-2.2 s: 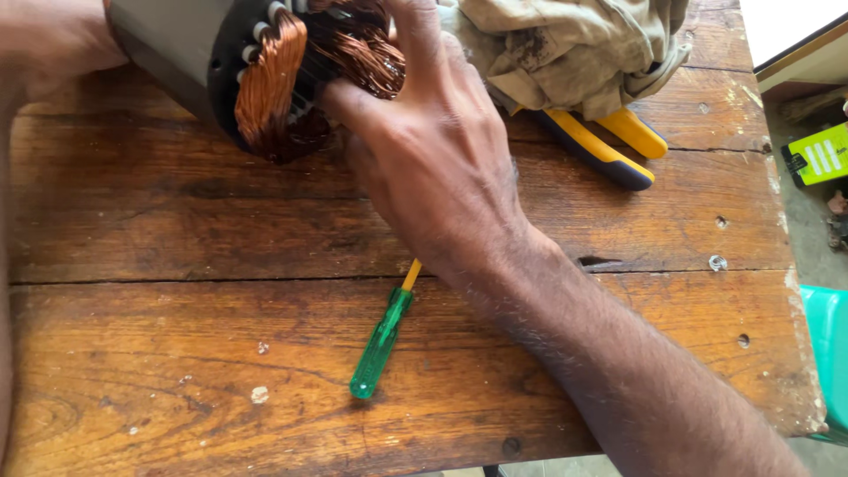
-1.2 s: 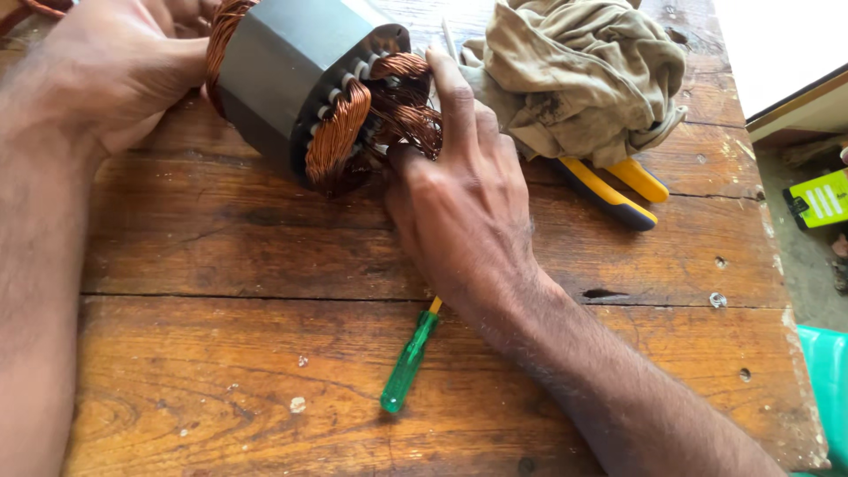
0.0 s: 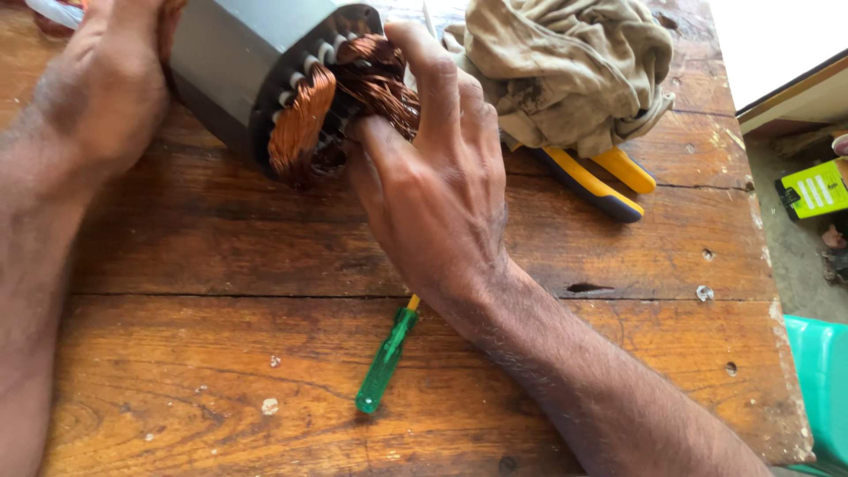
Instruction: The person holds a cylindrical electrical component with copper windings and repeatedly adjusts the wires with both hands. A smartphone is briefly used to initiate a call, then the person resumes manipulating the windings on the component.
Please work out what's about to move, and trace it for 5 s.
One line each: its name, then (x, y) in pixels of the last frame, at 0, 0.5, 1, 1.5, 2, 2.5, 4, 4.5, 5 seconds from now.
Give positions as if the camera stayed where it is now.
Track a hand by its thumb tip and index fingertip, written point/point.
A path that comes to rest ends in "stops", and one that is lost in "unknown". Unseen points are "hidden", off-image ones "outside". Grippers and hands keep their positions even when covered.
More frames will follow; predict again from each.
grey motor stator with copper windings: (281, 77) (276, 77) (277, 71) (279, 70) (288, 67) (289, 71) (301, 78) stops
left hand: outside/(201, 17) outside/(196, 27) outside/(187, 53) outside/(206, 61) outside outside/(256, 64) outside/(239, 65) outside/(241, 69) outside/(225, 75)
right hand: (365, 146)/(383, 146) (375, 137)/(382, 149) (354, 120)/(359, 143) (361, 137)/(384, 145) (366, 116)/(370, 73) (363, 140)/(373, 81) (372, 171)/(377, 154) (368, 161)/(387, 150) (365, 162)/(379, 148)

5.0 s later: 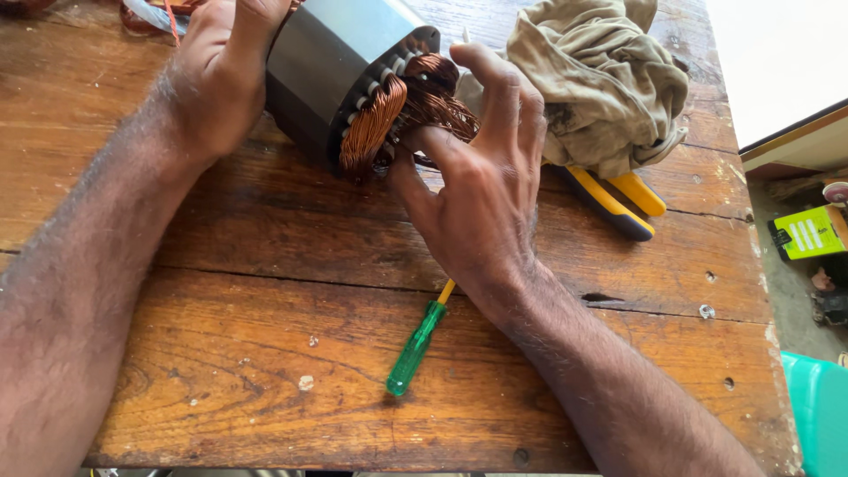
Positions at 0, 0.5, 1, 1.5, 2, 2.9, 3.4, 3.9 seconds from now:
left hand: outside/(282, 70) outside/(294, 49) outside/(307, 1) outside/(310, 5) outside/(291, 62) outside/(270, 91) outside/(295, 51) outside/(302, 42)
right hand: (404, 160)/(418, 149) (407, 150)/(418, 147) (408, 142)/(433, 145) (401, 148)/(427, 144) (408, 145)/(435, 142) (422, 118)/(447, 36) (410, 144)/(457, 46) (375, 180)/(391, 152)

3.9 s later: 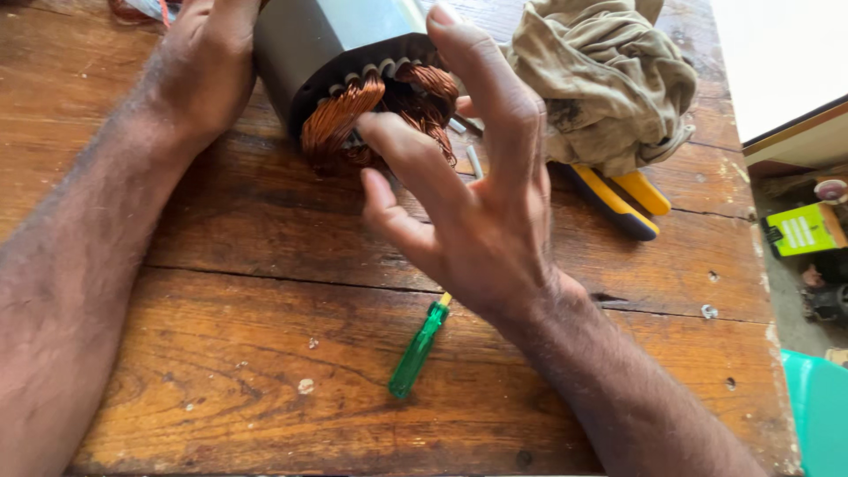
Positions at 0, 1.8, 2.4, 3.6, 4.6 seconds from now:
left hand: outside/(298, 33) outside/(282, 9) outside/(295, 21) outside outside
right hand: (373, 178)/(391, 149) (406, 168)/(420, 151) (403, 162)/(421, 155) (397, 161)/(415, 146) (403, 129)/(418, 95)

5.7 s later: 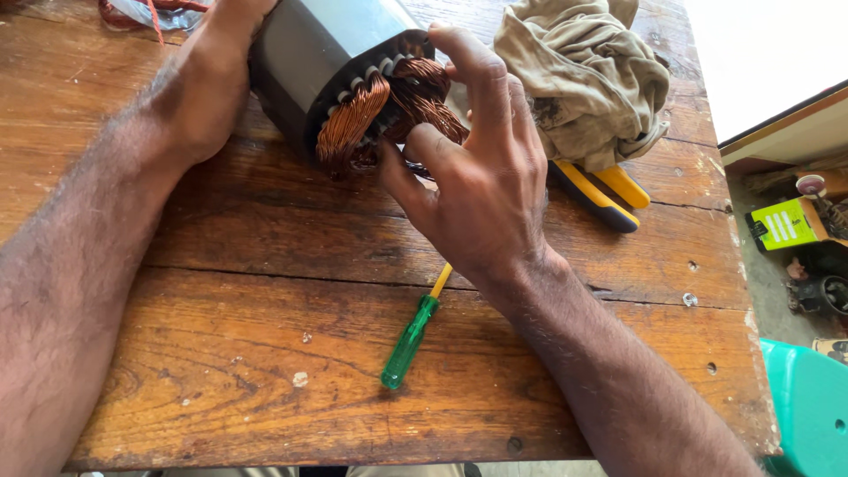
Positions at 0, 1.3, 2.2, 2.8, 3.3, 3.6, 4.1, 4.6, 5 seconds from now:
left hand: outside/(308, 16) outside/(274, 40) outside/(287, 33) outside/(292, 25) outside/(300, 26) outside/(304, 38) outside/(290, 36) stops
right hand: (389, 148)/(417, 142) (414, 121)/(435, 79) (407, 134)/(399, 73) (407, 174)/(433, 180) (399, 168)/(406, 152) (398, 165)/(407, 153) (400, 170)/(407, 153) (406, 164)/(417, 150) (403, 163)/(420, 149)

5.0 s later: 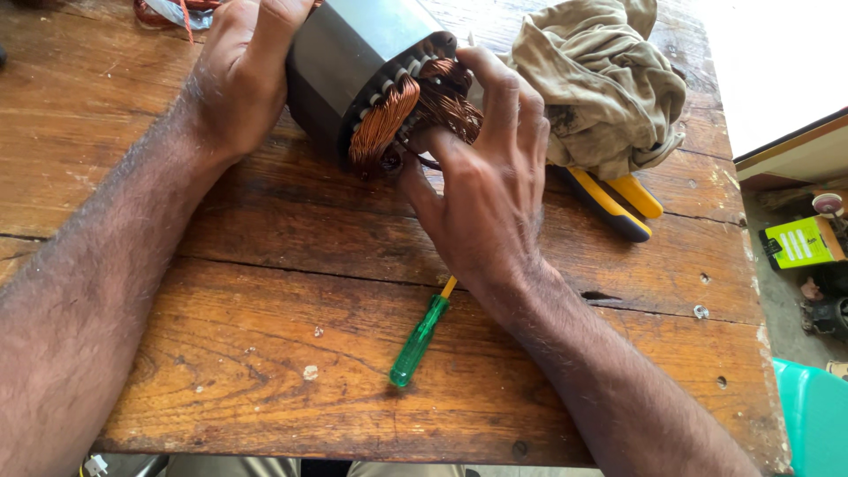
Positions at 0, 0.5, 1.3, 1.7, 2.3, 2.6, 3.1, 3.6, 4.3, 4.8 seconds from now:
crumpled khaki rag: (599, 86) (599, 86) (599, 86) (599, 86) (599, 86) (599, 86) (599, 86) (599, 86) (599, 86) (577, 79)
left hand: outside/(313, 38) outside/(318, 31) outside/(316, 36) outside/(324, 30) outside/(337, 22) outside/(336, 29) outside/(352, 36) outside outside/(334, 75) outside
right hand: (415, 166)/(432, 152) (421, 165)/(423, 151) (422, 160)/(434, 148) (421, 158)/(433, 142) (406, 142)/(421, 141) (398, 146)/(410, 128) (405, 156)/(427, 143) (410, 142)/(437, 134) (439, 110)/(447, 71) (653, 27)/(678, 19)

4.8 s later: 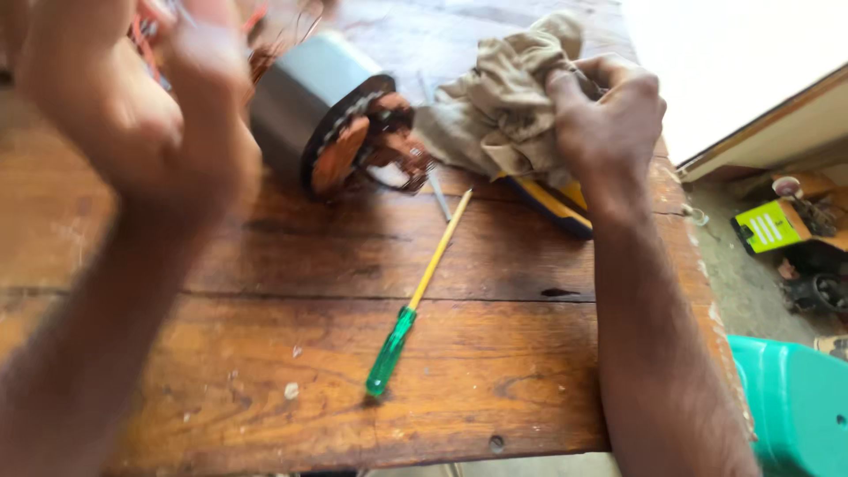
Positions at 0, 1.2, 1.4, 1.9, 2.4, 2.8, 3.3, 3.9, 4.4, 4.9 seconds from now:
crumpled khaki rag: (517, 103) (614, 59) (578, 34) (536, 31) (560, 79) (525, 79) (528, 89) stops
left hand: outside (654, 190)/(655, 83) (625, 96)/(607, 17) (507, 36)/(528, 56) (511, 303)/(495, 219) outside outside outside outside outside
right hand: (573, 54)/(594, 45) (674, 75)/(616, 13) (625, 54)/(547, 14) (589, 79)/(541, 63) (582, 60)/(598, 44) (547, 72)/(566, 58) (554, 81)/(570, 65) (560, 88)/(571, 71) (557, 84)/(571, 69) (562, 94)/(570, 76)

